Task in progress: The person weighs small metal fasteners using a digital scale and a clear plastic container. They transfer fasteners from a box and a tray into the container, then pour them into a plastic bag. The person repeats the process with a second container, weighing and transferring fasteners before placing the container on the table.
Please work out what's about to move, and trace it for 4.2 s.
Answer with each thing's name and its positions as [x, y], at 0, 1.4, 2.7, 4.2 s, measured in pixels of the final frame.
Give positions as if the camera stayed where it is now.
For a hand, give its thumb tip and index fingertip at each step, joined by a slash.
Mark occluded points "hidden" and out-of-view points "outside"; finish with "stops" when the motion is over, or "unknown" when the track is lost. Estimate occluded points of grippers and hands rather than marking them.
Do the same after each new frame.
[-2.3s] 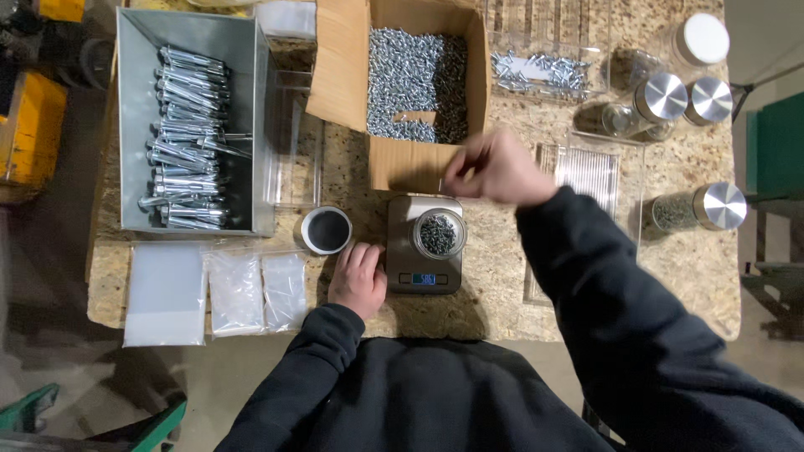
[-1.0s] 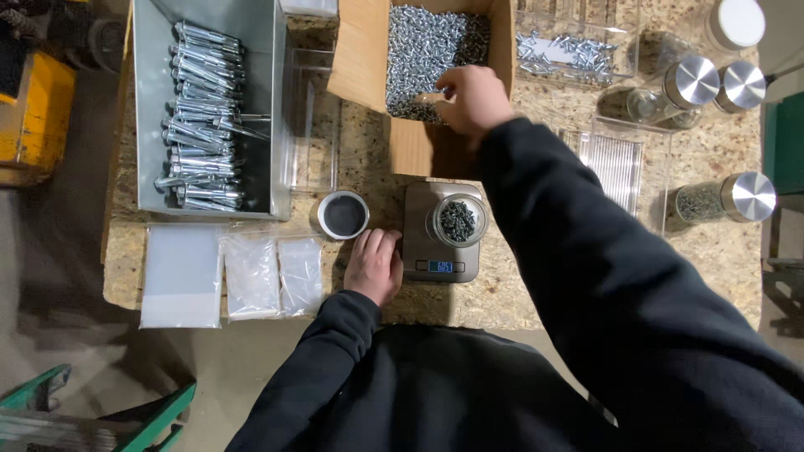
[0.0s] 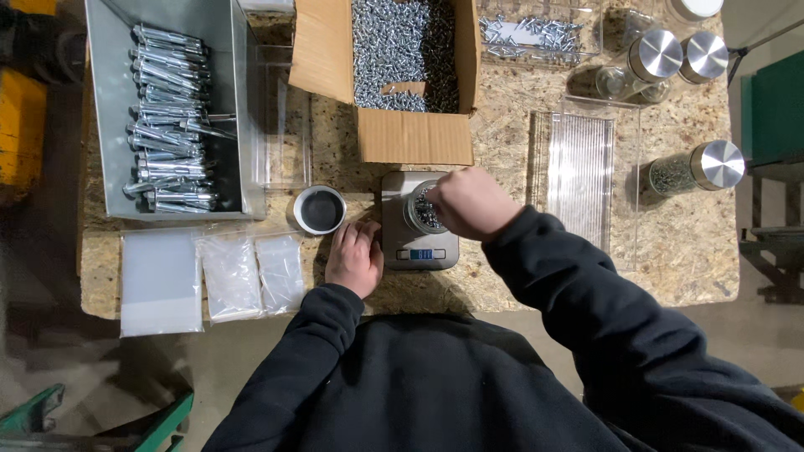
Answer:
glass jar filled with screws: [425, 208] [425, 208] [490, 205] [513, 274]
round steel jar lid: [319, 210] [319, 210] [343, 212] [500, 267]
left hand: [374, 245]/[378, 229] [374, 248]/[377, 230] [337, 235]/[344, 186] [504, 299]/[534, 233]
right hand: [446, 210]/[446, 211] [443, 83]/[438, 82] [454, 227]/[502, 184] [477, 282]/[510, 227]

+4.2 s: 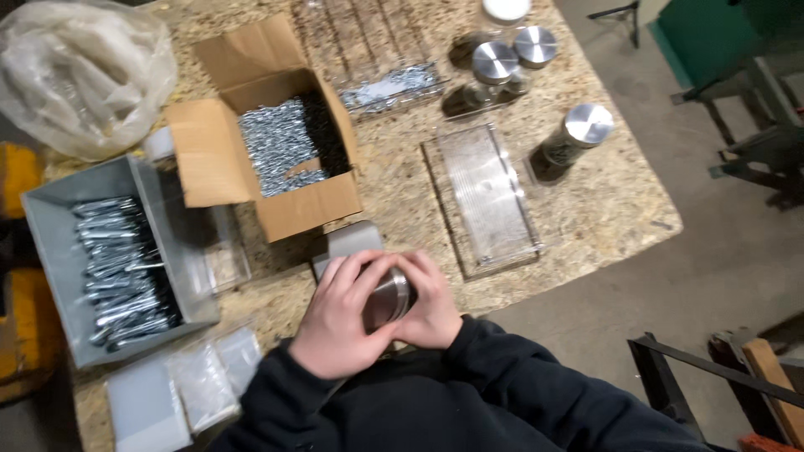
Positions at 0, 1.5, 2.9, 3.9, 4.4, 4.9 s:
glass jar filled with screws: [392, 299] [483, 297] [591, 180] stops
round steel jar lid: [383, 296] [485, 290] [606, 168] stops
clear glass jar: [484, 82] [484, 82] [484, 82] [483, 78] [445, 144] [409, 344]
round steel jar lid: [495, 62] [495, 62] [495, 62] [493, 55] [474, 129] [383, 306]
left hand: [398, 323]/[396, 258] [513, 310]/[495, 252] [401, 286]/[402, 276] [378, 318]/[376, 305] [374, 296]/[370, 277] [392, 336]/[405, 272]
right hand: [369, 317]/[384, 258] [482, 330]/[471, 263] [580, 194]/[640, 158] [488, 59]/[486, 45] [457, 168]/[493, 76] [405, 304]/[381, 279]

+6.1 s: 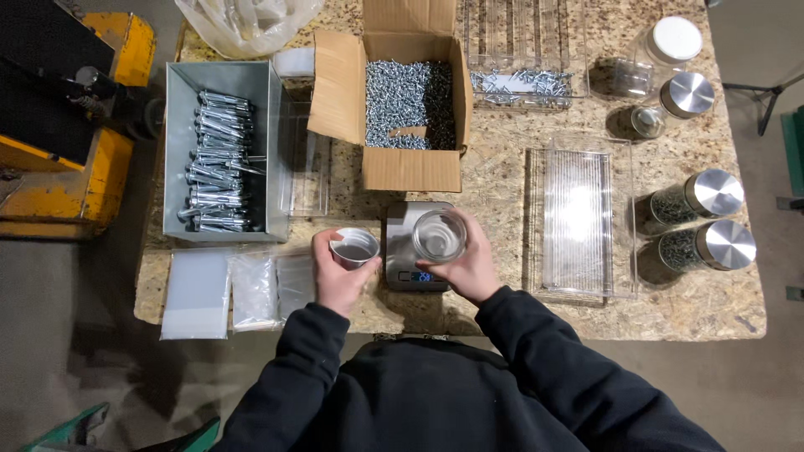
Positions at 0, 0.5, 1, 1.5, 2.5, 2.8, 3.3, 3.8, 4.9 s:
round steel jar lid: [353, 247] [361, 235] [355, 230] stops
left hand: [379, 260]/[339, 241] [376, 256]/[355, 224] [374, 274]/[380, 260] [373, 270]/[378, 265] [377, 285]/[386, 281] [378, 288]/[384, 291] [371, 275]/[376, 279] [370, 277]/[373, 272] [363, 272]/[366, 272]
right hand: [418, 263]/[446, 210] [408, 261]/[432, 210] [476, 215]/[492, 172] [498, 197]/[499, 177] [529, 250]/[533, 232] [519, 252]/[522, 236] [502, 203]/[502, 187] [481, 176]/[477, 153] [387, 107]/[372, 86]

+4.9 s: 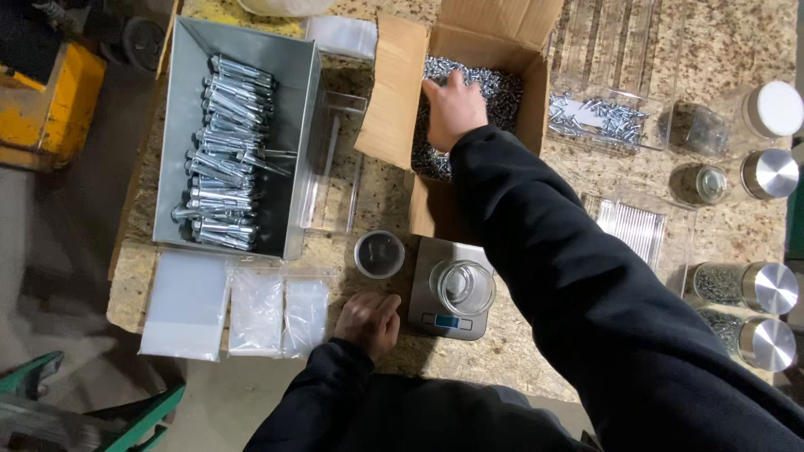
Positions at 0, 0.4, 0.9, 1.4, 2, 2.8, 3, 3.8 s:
handful of small screws: hidden hidden [464, 92] [498, 107] [485, 260] [463, 286] stops
right hand: [443, 120]/[430, 90] [441, 122]/[435, 103] [457, 98]/[458, 87] [494, 118]/[488, 120] [475, 280]/[471, 268] [466, 300]/[457, 290] [470, 298]/[457, 298] [462, 237]/[458, 231]

